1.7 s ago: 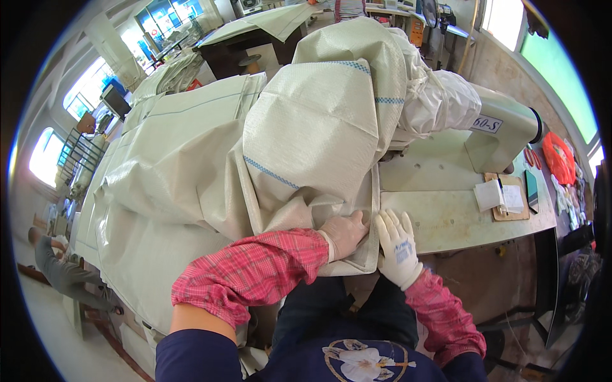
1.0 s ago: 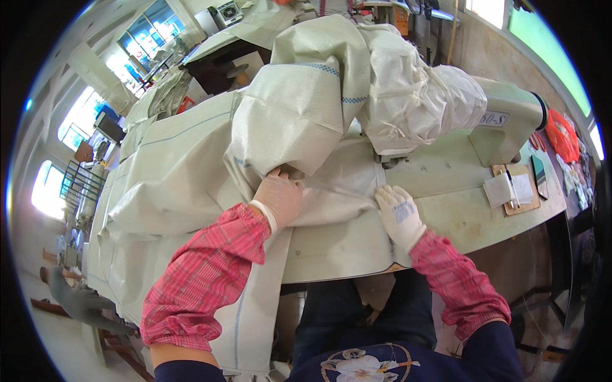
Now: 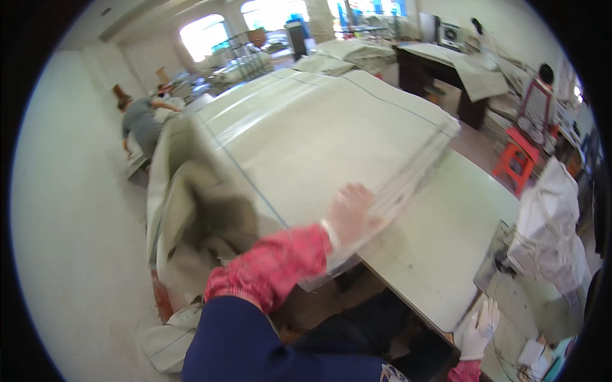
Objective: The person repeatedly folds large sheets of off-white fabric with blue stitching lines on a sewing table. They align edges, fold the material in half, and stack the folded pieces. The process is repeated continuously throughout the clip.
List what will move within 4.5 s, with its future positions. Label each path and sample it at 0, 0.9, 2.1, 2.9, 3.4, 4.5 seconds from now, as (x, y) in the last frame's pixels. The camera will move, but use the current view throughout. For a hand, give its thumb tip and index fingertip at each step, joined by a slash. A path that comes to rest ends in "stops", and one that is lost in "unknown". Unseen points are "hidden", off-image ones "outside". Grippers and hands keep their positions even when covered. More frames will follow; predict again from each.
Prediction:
off-white woven sack with blue stripes: (311, 143) (380, 186) (343, 158) (378, 169) (361, 162) (387, 178)
left hand: (374, 220)/(365, 198) (445, 260)/(444, 265) (428, 255)/(444, 251) (483, 218)/(487, 209) (485, 220)/(486, 211) (497, 240)/(503, 236)
right hand: (478, 317)/(486, 303) (459, 306)/(470, 288) (443, 301)/(451, 277) (428, 298)/(436, 285) (462, 247)/(471, 251) (434, 338)/(458, 322)

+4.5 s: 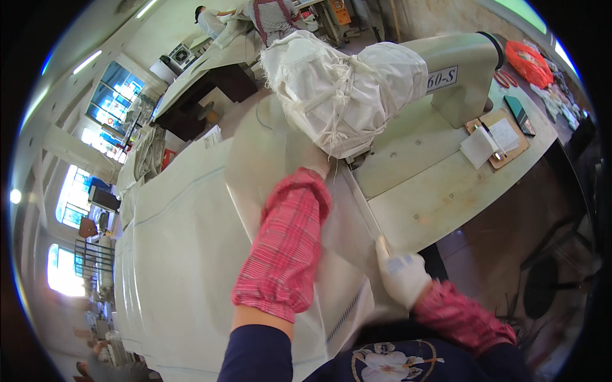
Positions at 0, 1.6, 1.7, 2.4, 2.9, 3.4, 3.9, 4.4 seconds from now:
off-white woven sack with blue stripes: (210, 253) (171, 360) (166, 363) (190, 241) (240, 256) (238, 249) (237, 238) (213, 212)
left hand: (332, 148)/(333, 139) outside outside (404, 326)/(406, 304) (361, 289)/(362, 255) (378, 292)/(376, 263) (367, 278)/(383, 264) (229, 235)/(224, 229)
right hand: (390, 269)/(387, 236) (330, 374)/(322, 373) (321, 350)/(301, 351) (382, 352)/(373, 350) (406, 364)/(407, 354) (395, 285)/(400, 260) (406, 301)/(405, 271) (353, 192)/(353, 187)

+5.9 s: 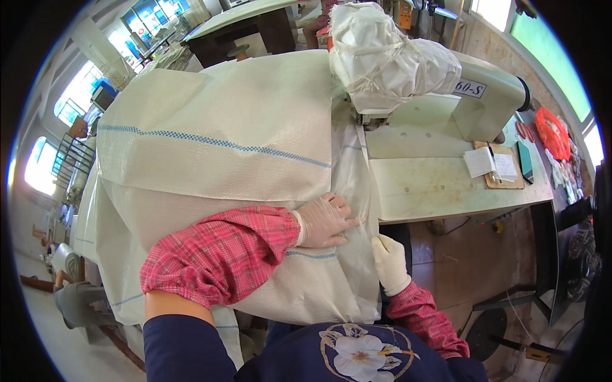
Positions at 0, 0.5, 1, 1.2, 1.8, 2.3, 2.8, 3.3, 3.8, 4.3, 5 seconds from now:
off-white woven sack with blue stripes: (229, 172) (230, 177) (226, 170) (226, 134) (233, 149) (224, 174) (229, 179) (245, 128) (274, 147) (243, 170) (243, 176)
left hand: (339, 239)/(357, 220) (346, 252)/(366, 236) (343, 236)/(353, 228) (289, 144)/(289, 137) (388, 261)/(416, 220) (338, 233)/(351, 207) (343, 251)/(358, 232) (287, 142)/(286, 136) (377, 307)/(383, 284) (342, 226)/(347, 203) (338, 245)/(356, 224)
right hand: (374, 238)/(372, 248) (376, 250)/(385, 225) (367, 260)/(374, 233) (361, 195)/(370, 178) (315, 304)/(297, 291) (380, 235)/(364, 240) (366, 253)/(375, 228) (355, 192)/(367, 171) (306, 255)/(299, 235) (350, 278)/(345, 276) (364, 248)/(360, 242)

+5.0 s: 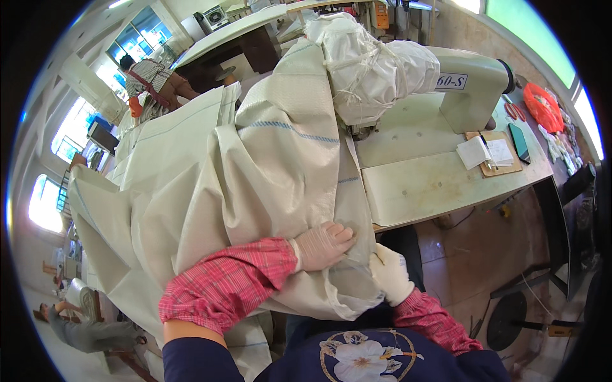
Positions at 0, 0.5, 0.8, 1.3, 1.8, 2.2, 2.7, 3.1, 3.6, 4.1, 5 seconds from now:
off-white woven sack with blue stripes: (244, 201) (239, 205) (227, 162) (206, 158) (239, 194) (252, 184) (232, 184) (232, 189) (240, 190) (241, 196) (246, 190)
left hand: (344, 256)/(359, 234) (348, 261)/(362, 254) (281, 163)/(286, 155) (271, 210)/(263, 212) (384, 333)/(400, 315) (347, 296)/(350, 285) (283, 229)/(289, 217) (318, 206)/(314, 183) (342, 206)/(345, 189) (340, 209)/(344, 191) (355, 222)/(364, 206)
right hand: (369, 255)/(365, 250) (372, 271)/(376, 239) (364, 217)/(367, 196) (365, 173)/(359, 157) (388, 222)/(375, 203) (333, 260)/(322, 241) (348, 266)/(346, 249) (354, 266)/(352, 249) (348, 206)/(352, 207) (361, 190)/(357, 177) (370, 237)/(364, 214)

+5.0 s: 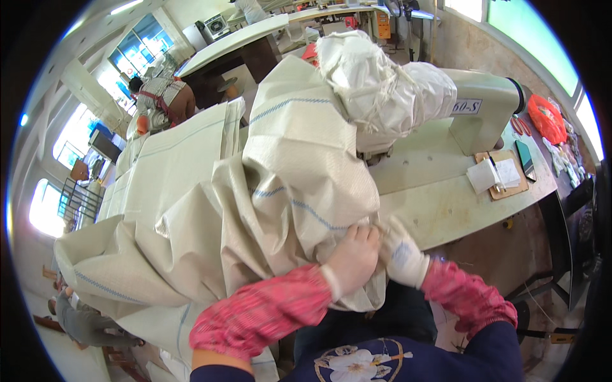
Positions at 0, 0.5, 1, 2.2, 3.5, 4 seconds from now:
off-white woven sack with blue stripes: (253, 215) (225, 182) (176, 184) outside hidden hidden
off-white woven sack with blue stripes: (172, 167) (172, 167) (172, 167) (157, 207) (187, 199) (198, 179)
left hand: (368, 253)/(376, 237) (280, 193)/(278, 186) (148, 250)/(147, 249) (211, 227)/(197, 220) (311, 143)/(311, 137) (323, 139)/(319, 127)
right hand: (381, 264)/(375, 241) (362, 197)/(358, 184) (393, 208)/(389, 195) (403, 221)/(396, 206) (318, 257)/(306, 234) (303, 269)/(292, 252)

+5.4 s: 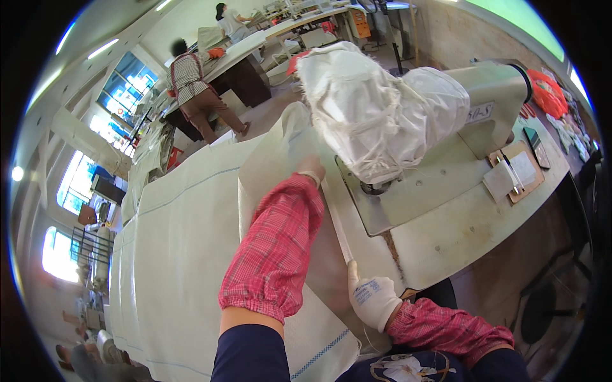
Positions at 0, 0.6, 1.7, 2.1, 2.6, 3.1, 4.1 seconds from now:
off-white woven sack with blue stripes: (201, 258) (210, 268) (238, 366) (247, 266) (265, 285) (256, 272) (250, 285)
left hand: (320, 169)/(315, 168) (358, 173)/(355, 171) outside (257, 367)/(259, 348) (371, 321)/(380, 289) (380, 325)/(391, 302) outside
right hand: (363, 296)/(359, 264) (400, 305)/(402, 272) outside outside/(344, 376) outside/(404, 381) (402, 321)/(405, 298) (345, 276)/(335, 259)

